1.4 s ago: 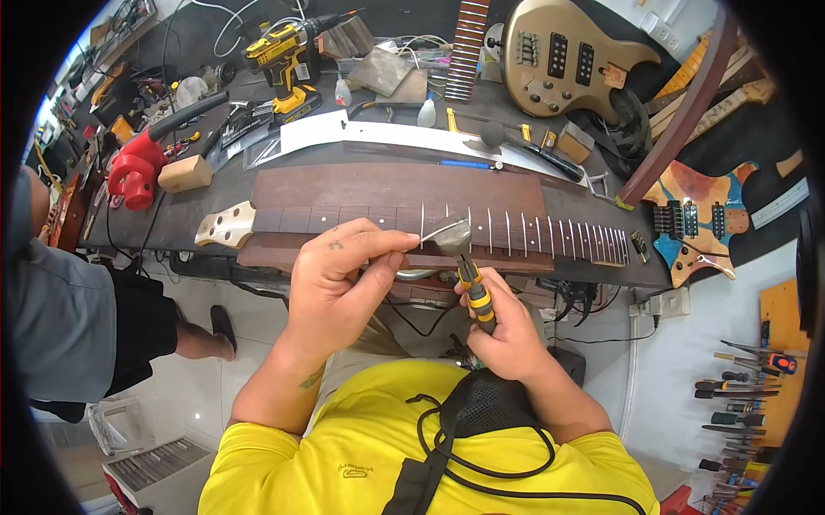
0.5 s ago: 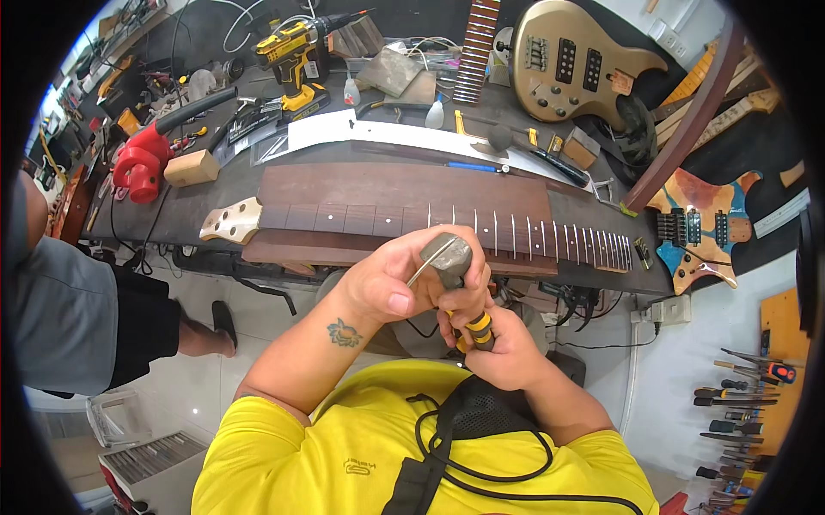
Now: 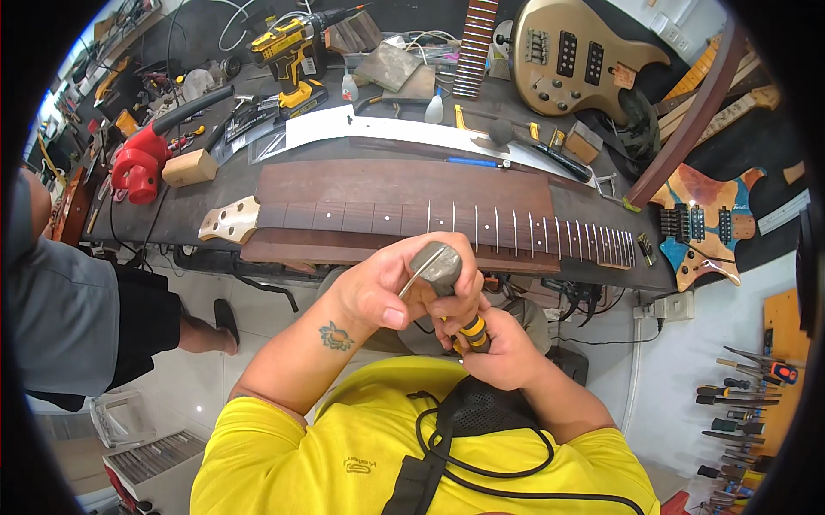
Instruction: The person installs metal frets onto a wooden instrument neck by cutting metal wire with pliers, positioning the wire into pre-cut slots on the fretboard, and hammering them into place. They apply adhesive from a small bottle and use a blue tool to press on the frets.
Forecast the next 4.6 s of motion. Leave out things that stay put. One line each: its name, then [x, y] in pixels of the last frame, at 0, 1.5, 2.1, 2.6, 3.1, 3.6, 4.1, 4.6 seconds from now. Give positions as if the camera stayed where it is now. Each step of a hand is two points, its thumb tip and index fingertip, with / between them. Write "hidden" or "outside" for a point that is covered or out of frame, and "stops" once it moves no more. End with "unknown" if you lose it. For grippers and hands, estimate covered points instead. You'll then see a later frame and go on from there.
yellow and black handled pliers: [459, 299] [554, 157] stops
black mallet: [526, 142] [526, 142] [526, 142] [526, 142] [526, 142] [530, 138] [508, 147] [457, 183]
metal fret wire: [420, 272] [427, 270] [411, 222] [408, 223] [406, 221] stops
left hand: [387, 323]/[464, 278] [425, 267]/[431, 267] [357, 265]/[363, 244] [366, 264]/[370, 239] [380, 243]/[404, 225] [377, 243]/[406, 222] [384, 244]/[410, 222] [384, 245]/[409, 225]
right hand: [463, 354]/[438, 329] [443, 305]/[437, 231] [419, 246]/[424, 192] [413, 248]/[420, 196] [413, 249]/[420, 197] [551, 150]/[549, 132] [523, 211]/[524, 175] [491, 249]/[482, 189]

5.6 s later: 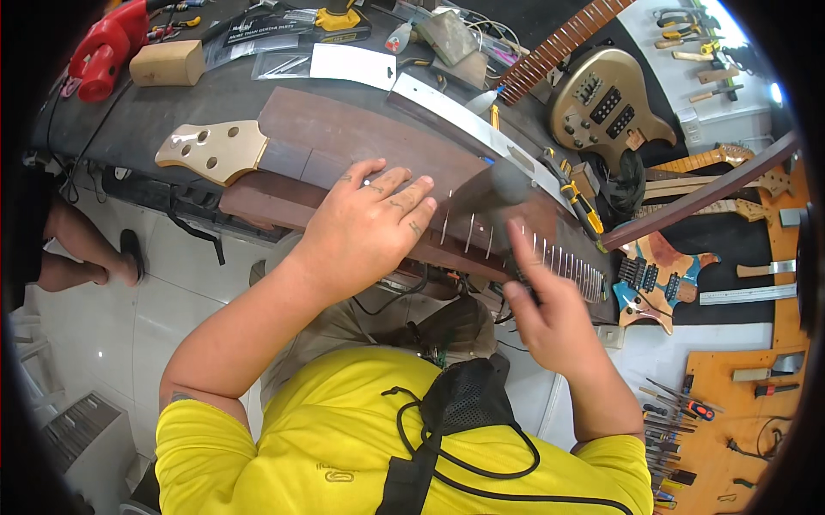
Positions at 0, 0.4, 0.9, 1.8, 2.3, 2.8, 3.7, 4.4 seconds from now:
yellow and black handled pliers: [575, 197] [575, 197] [575, 197] [575, 197] [575, 197] [553, 167] [636, 280] [511, 293]
black mallet: [500, 216] [509, 215] [496, 230] [489, 210] [529, 158] [509, 176] stops
right hand: [514, 283]/[521, 218] [519, 296]/[528, 226] [509, 307]/[513, 238] [506, 283]/[507, 218] [537, 205]/[541, 164] [554, 164]/[561, 151] [623, 299]/[631, 281] [504, 351]/[504, 331]

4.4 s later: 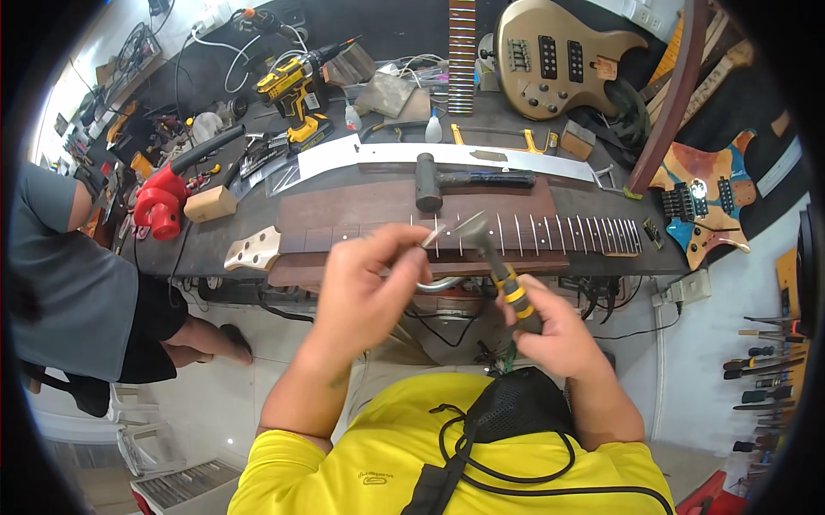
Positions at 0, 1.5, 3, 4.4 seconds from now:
yellow and black handled pliers: [504, 277] [466, 298] [472, 285] [481, 278]
metal fret wire: [433, 237] [406, 287] [434, 242] [442, 237]
left hand: [411, 242]/[421, 226] [364, 326]/[463, 264] [407, 274]/[408, 240] [403, 264]/[416, 245]
right hand: [522, 335]/[510, 315] [489, 360]/[488, 347] [497, 346]/[483, 329] [498, 341]/[492, 325]

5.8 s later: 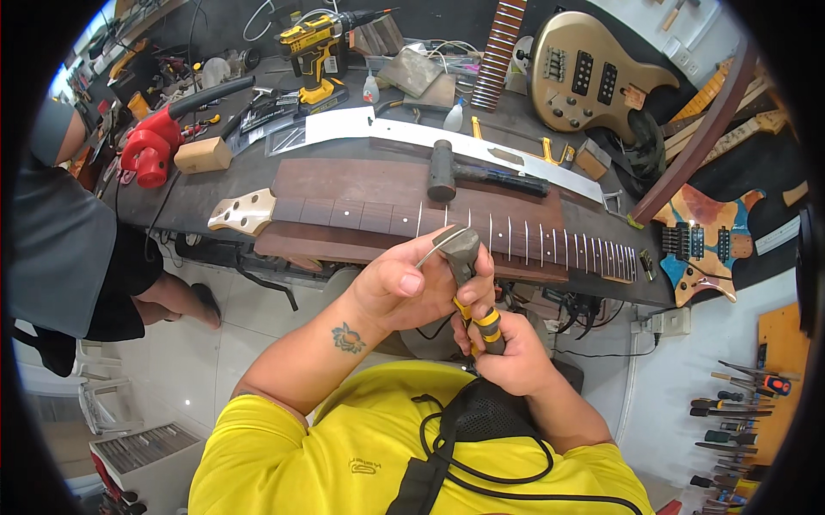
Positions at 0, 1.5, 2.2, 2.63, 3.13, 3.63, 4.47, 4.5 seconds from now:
yellow and black handled pliers: [472, 288] [559, 165] stops
metal fret wire: [438, 247] [389, 252] [401, 225] [402, 227] [405, 226] [397, 227] stops
left hand: [401, 281]/[483, 258] [386, 249]/[396, 246] [325, 255]/[343, 237] [333, 271]/[342, 250] [362, 247]/[376, 223] [371, 247]/[398, 231] stops
right hand: [476, 359]/[483, 346] [443, 265]/[445, 195] [413, 249]/[409, 193] [414, 251]/[410, 195] [414, 250]/[413, 195] [416, 252]/[411, 194] [510, 251]/[497, 185] [504, 249]/[489, 182]

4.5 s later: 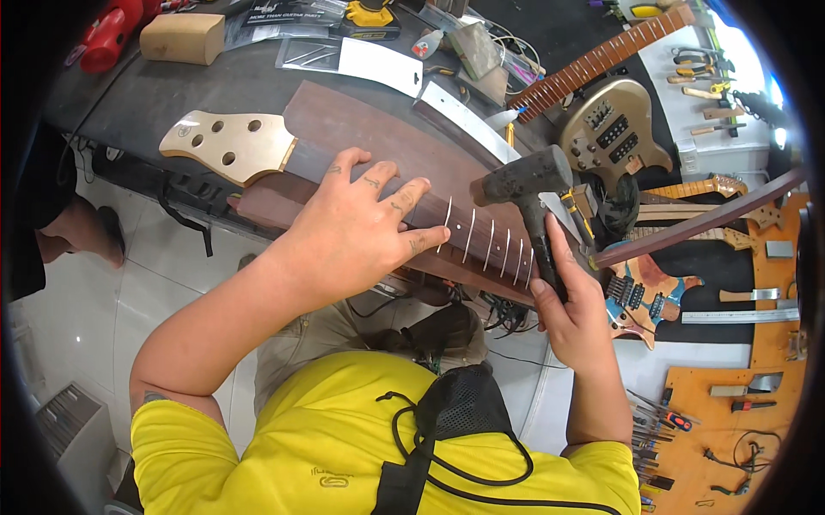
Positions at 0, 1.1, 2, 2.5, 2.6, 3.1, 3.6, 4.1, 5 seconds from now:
black mallet: [530, 202] [500, 219] [501, 231] [497, 245] [508, 243] [498, 242] [498, 223] [502, 205] [532, 193]
left hand: [403, 237]/[436, 228] [398, 230]/[421, 211] [394, 228]/[415, 206] [395, 225]/[416, 204] [394, 225]/[415, 204] [393, 226]/[414, 203] [394, 226]/[415, 204] [394, 227]/[414, 205] [309, 45]/[308, 45]
right hand: [539, 284]/[548, 218] [522, 294]/[527, 230] [527, 314]/[529, 252] [515, 321]/[517, 259] [519, 321]/[527, 259] [518, 319]/[522, 257] [521, 306]/[523, 241] [519, 288]/[525, 225] [544, 218]/[552, 184]

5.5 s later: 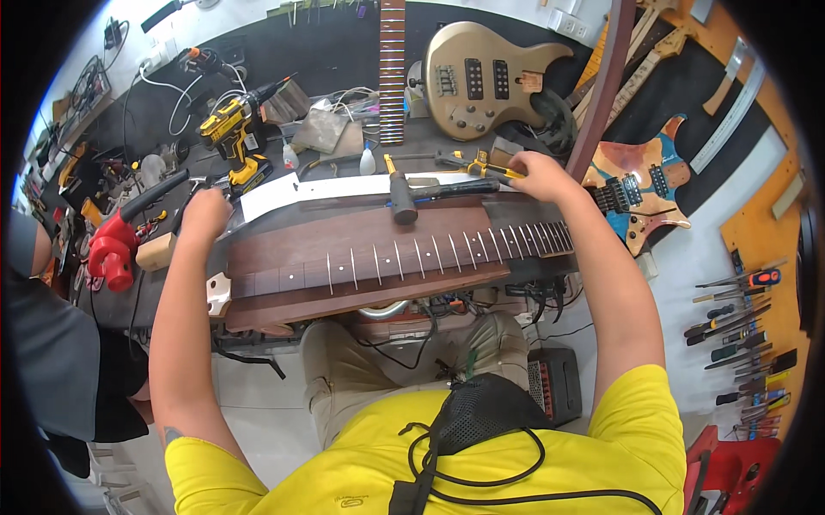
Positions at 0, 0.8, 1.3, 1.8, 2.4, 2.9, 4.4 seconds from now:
yellow and black handled pliers: [482, 166] [503, 216] [411, 296] [409, 304] [396, 312] [397, 309] [359, 312]
left hand: [222, 201]/[217, 200] [254, 324]/[255, 314] [229, 234]/[235, 222] [232, 232]/[243, 212] [223, 218]/[235, 201] [231, 208]/[233, 203] [284, 324]/[364, 264]
right hand: [514, 173]/[513, 157] [523, 281]/[536, 261] [454, 358]/[457, 348] [451, 359]/[452, 349] [447, 362]/[438, 351] [446, 363]/[444, 352] [428, 368]/[424, 361]

